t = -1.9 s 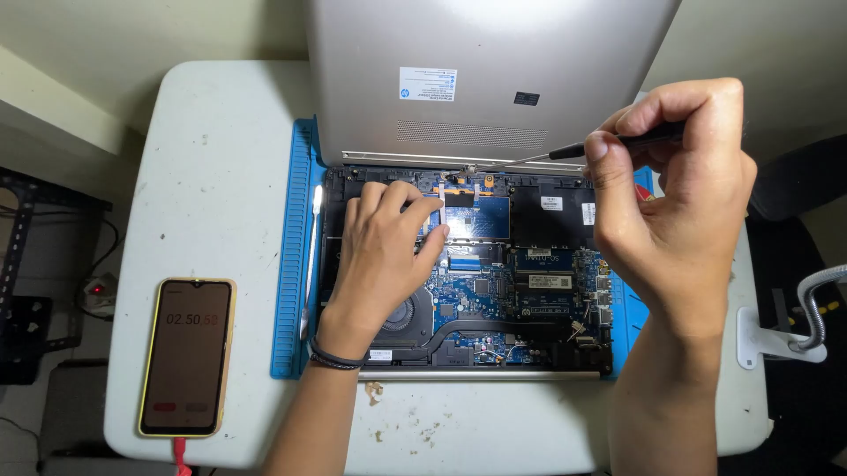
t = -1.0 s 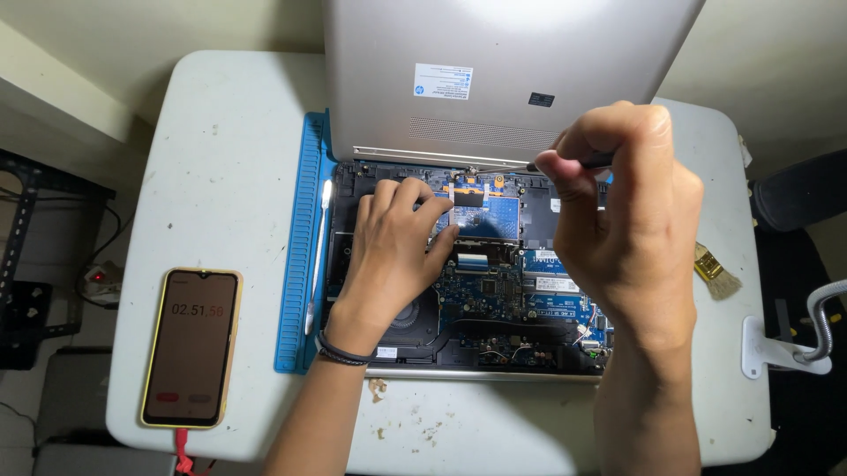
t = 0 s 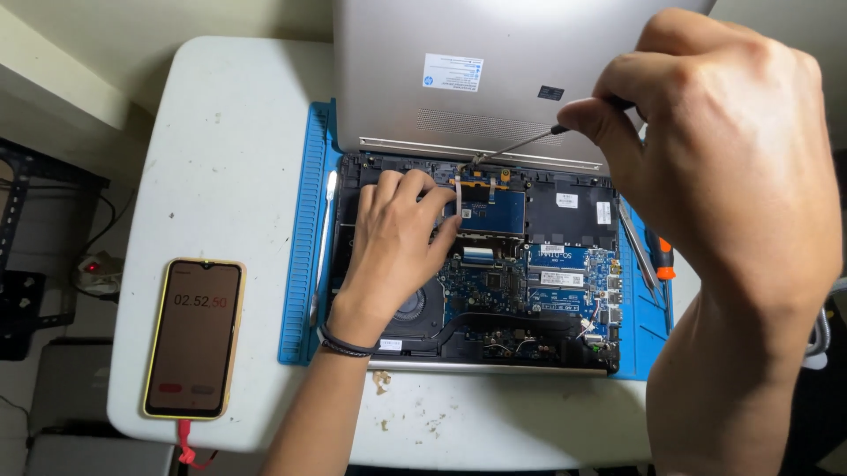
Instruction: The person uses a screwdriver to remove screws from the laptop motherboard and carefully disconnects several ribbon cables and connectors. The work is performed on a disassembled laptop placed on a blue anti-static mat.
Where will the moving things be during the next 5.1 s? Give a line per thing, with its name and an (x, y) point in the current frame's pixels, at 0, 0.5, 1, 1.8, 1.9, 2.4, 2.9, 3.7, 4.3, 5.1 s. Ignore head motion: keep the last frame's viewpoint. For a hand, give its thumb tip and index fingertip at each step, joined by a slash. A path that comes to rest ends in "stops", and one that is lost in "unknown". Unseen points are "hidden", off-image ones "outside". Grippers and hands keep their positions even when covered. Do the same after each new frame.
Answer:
black precision screwdriver with blue cap: (566, 126) (558, 133) (583, 155) (594, 165) (599, 161) (600, 163) (600, 163) (625, 165) (637, 165) (624, 177)
left hand: (455, 217)/(452, 199) (459, 217)/(453, 197) (456, 216)/(452, 196) (459, 215)/(458, 175) (462, 214)/(457, 179) (462, 215)/(460, 179) (462, 215)/(458, 177) (450, 198)/(449, 172) (450, 183)/(460, 169) (467, 190)/(475, 188)
right hand: (557, 105)/(611, 116) (557, 111)/(583, 122) (609, 124)/(601, 146) (622, 146)/(653, 137) (643, 162)/(653, 140) (621, 153)/(661, 142) (637, 161)/(652, 148) (672, 155)/(734, 132) (686, 153)/(750, 132) (670, 165)/(735, 145)

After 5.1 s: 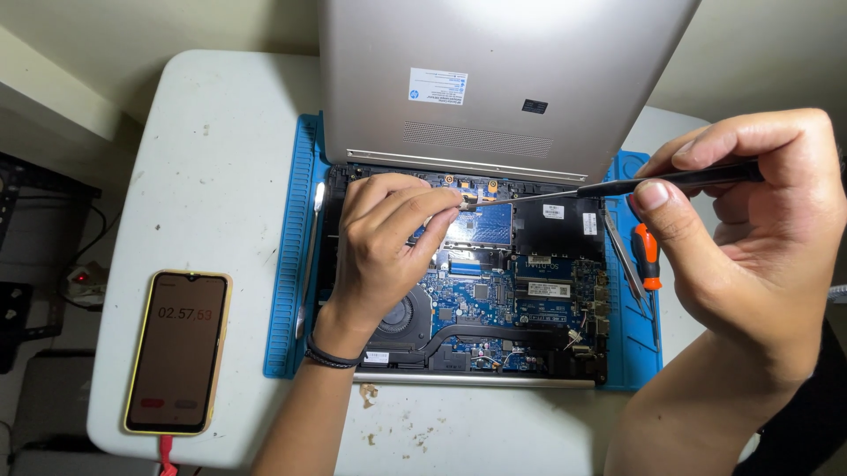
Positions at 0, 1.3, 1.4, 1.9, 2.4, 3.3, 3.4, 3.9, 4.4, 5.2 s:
black precision screwdriver with blue cap: (601, 189) (587, 243) (555, 256) stops
left hand: (451, 202)/(458, 200) (445, 245)/(459, 247) (442, 249)/(461, 257) (449, 251)/(451, 269) (451, 252)/(453, 270) (449, 252)/(451, 272) (450, 252)/(450, 272) (451, 253)/(453, 271) stops
right hand: (646, 178)/(706, 159) (589, 206)/(584, 212) (550, 206)/(548, 214) (493, 223)/(485, 213) (488, 221)/(486, 214) (496, 190)/(495, 185) (490, 189)/(490, 187) (487, 181)/(492, 187) (479, 199)/(492, 208) (484, 199)/(490, 206)

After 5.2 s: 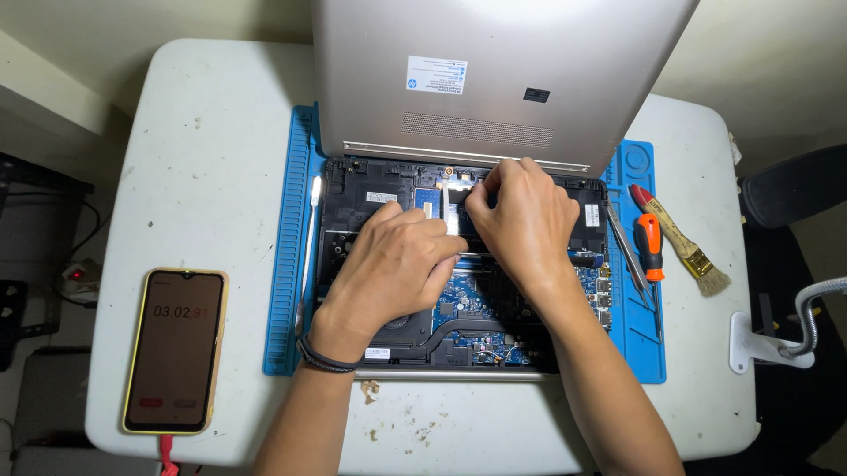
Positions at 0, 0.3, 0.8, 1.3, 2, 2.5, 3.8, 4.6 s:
left hand: (451, 247)/(456, 261) (451, 246)/(455, 262) (446, 246)/(445, 268) (442, 249)/(443, 269) (452, 264)/(446, 270) (452, 259)/(442, 276) (443, 264)/(441, 266) (400, 230)/(413, 242)
right hand: (484, 190)/(490, 197) (488, 190)/(494, 199) (455, 173)/(457, 177) (448, 171)/(455, 176) (437, 205)/(456, 220) (459, 208)/(465, 216) (496, 227)/(497, 226) (492, 200)/(489, 177)

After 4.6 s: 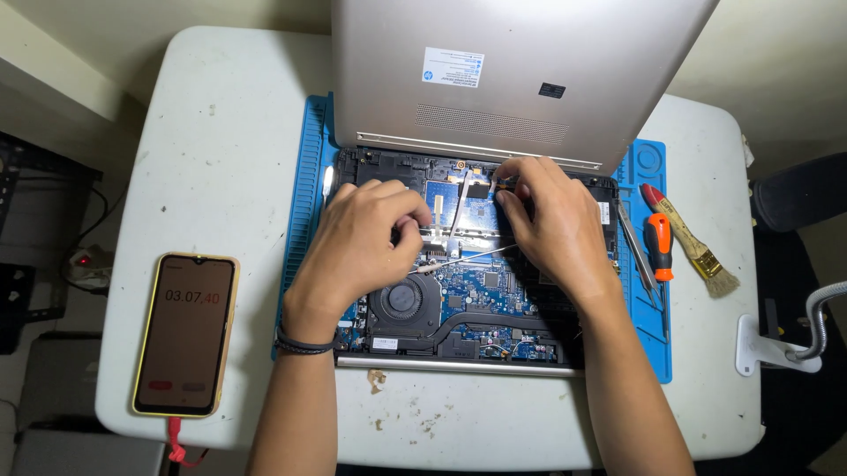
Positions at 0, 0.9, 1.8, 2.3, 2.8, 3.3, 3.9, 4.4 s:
narrow white ribbon cable: (461, 206) (461, 199) (472, 220) (465, 205) (436, 191) (436, 191) (436, 191) (426, 174)
left hand: (411, 222)/(424, 234) (408, 238)/(408, 241) (423, 245)/(419, 243) (412, 231)/(409, 238) (387, 218)/(387, 226) (385, 219)/(386, 225) (383, 220)/(386, 227) (377, 210)/(379, 217)
right hand: (503, 195)/(500, 172) (424, 265)/(418, 259) (498, 219)/(498, 217) (498, 196)/(505, 196) (490, 184)/(500, 193) (490, 187)/(498, 197) (499, 182)/(503, 192) (398, 218)/(405, 219)

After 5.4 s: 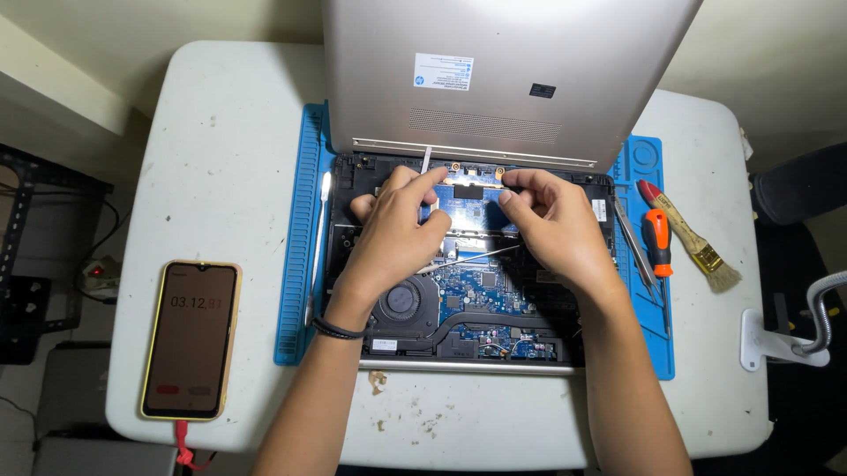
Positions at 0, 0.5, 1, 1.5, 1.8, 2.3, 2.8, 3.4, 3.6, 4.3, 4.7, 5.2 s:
black precision screwdriver with blue cap: (519, 246) (519, 246) (519, 246) (519, 246) (519, 246) (500, 246) (499, 248) (550, 225) (569, 212) (714, 242) (705, 242) (691, 235)
small blue and orange button board: (474, 176) (472, 174) (473, 190) (396, 218) (393, 205) (396, 203) (377, 222) (417, 205) stops
left hand: (437, 215)/(443, 175) (437, 218)/(441, 170) (431, 219)/(444, 189) (360, 202)/(380, 182) (378, 214)/(390, 201) (380, 217)/(390, 207) (416, 224)/(429, 215) (446, 230)/(455, 240) (450, 222)/(457, 231) (491, 246)/(510, 244) stops
right hand: (505, 195)/(502, 179) (502, 188)/(500, 174) (505, 177)/(509, 175) (420, 196)/(425, 194) (417, 193)/(417, 189) (503, 260)/(498, 241) (505, 245)/(515, 244) (530, 228)/(546, 218) (580, 212)/(597, 199) (825, 235)/(797, 227) (800, 244)/(776, 229) (729, 230)/(784, 169)

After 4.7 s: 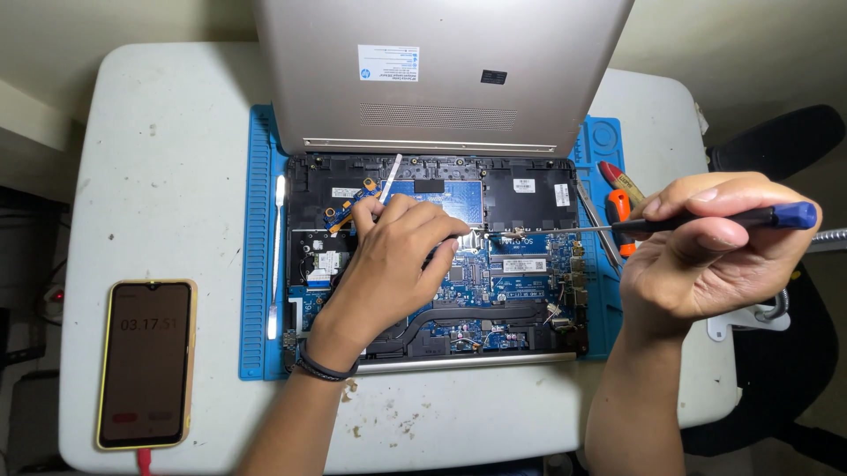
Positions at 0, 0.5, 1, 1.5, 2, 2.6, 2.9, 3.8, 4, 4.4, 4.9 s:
black precision screwdriver with blue cap: (633, 226) (610, 219) (580, 195) (569, 195) (588, 188) (583, 173) (586, 175) (594, 157) (610, 150) (629, 133) (626, 131)
left hand: (450, 240)/(465, 240) (453, 244)/(464, 241) (548, 217)/(572, 178) (581, 211)/(546, 204) (608, 193)/(570, 179) (591, 191)/(597, 159) (602, 188)/(582, 176) (555, 168)/(550, 162) (475, 188)/(492, 191) (462, 227)/(456, 233) (464, 206)/(465, 218)
right hand: (733, 219)/(715, 205) (664, 210)/(716, 144) (629, 158)/(651, 148) (612, 153)/(650, 147) (624, 157)/(660, 148) (626, 139)/(641, 103) (615, 147)/(643, 102) (623, 109)/(669, 44) (665, 95)/(721, 33) (725, 67)/(792, 7) (717, 61)/(777, 10)

